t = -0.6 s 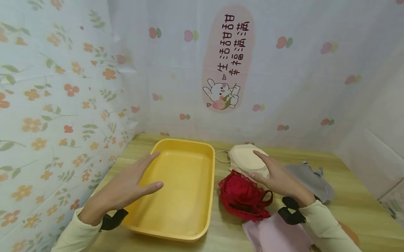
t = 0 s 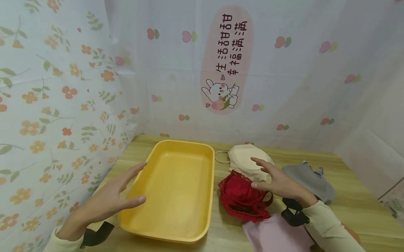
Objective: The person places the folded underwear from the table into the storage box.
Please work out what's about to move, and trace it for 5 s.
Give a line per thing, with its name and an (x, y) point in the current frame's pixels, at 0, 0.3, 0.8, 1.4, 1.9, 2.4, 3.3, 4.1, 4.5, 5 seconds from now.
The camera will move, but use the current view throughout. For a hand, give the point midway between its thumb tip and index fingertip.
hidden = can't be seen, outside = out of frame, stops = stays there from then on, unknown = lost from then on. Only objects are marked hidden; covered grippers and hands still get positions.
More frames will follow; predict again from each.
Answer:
red lace bra: (244, 195) (244, 195) (244, 195) (244, 195) (243, 197) (241, 198) (242, 193) (238, 169) (221, 164) (203, 155)
left hand: (147, 179) (139, 186) (135, 193) (136, 201) (136, 202) (137, 202) stops
right hand: (253, 171) (254, 174) (255, 176) (251, 190) (250, 196) (248, 198) (251, 189) (246, 167) (231, 161) (214, 154)

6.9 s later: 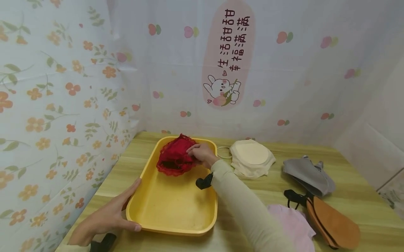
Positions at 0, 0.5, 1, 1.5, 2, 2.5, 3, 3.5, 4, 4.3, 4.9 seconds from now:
right hand: (188, 154) (186, 160) (183, 160) (183, 158) (183, 156) (186, 151) (191, 142) (193, 145) (206, 139) (216, 136) (231, 136)

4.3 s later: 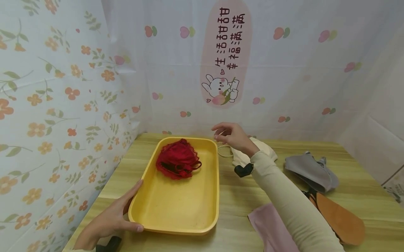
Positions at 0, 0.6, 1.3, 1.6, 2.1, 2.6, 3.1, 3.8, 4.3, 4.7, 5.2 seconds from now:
cream folded bra: (258, 151) (258, 151) (258, 151) (258, 151) (258, 151) (249, 156) (250, 155) (249, 156) (248, 155) (246, 149) (238, 141)
right hand: (215, 135) (231, 134) (248, 136) (256, 138) (259, 143) (261, 148) (257, 151) (257, 152) (256, 150) (256, 144) (249, 134)

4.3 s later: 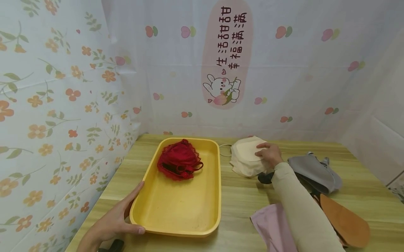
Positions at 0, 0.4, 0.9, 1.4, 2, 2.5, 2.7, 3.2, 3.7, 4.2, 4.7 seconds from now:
cream folded bra: (251, 156) (250, 150) (242, 141) (233, 137) (222, 134) (210, 136) (203, 139) (191, 145) (186, 150) (184, 155) (182, 158)
right hand: (258, 151) (258, 144) (251, 134) (243, 130) (234, 125) (220, 127) (214, 129) (201, 136) (195, 140) (195, 144) (194, 148)

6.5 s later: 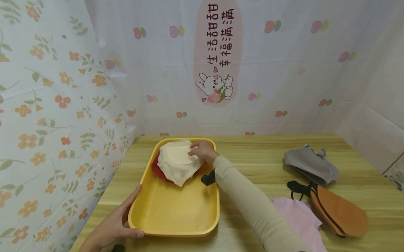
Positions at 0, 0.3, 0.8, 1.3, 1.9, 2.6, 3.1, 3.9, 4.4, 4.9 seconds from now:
right hand: (190, 152) (192, 149) (194, 144) (195, 140) (196, 137) (204, 139) (213, 139) (232, 139) (242, 133) (257, 129)

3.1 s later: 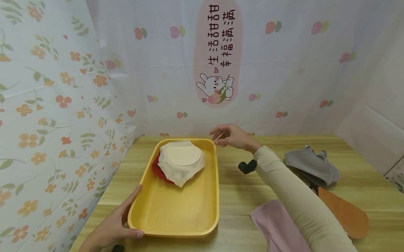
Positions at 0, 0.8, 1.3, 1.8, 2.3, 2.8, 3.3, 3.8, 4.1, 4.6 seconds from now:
right hand: (214, 139) (233, 140) (242, 134) (257, 130) (269, 129) (279, 131) (293, 134) (309, 139) (318, 144) (329, 156)

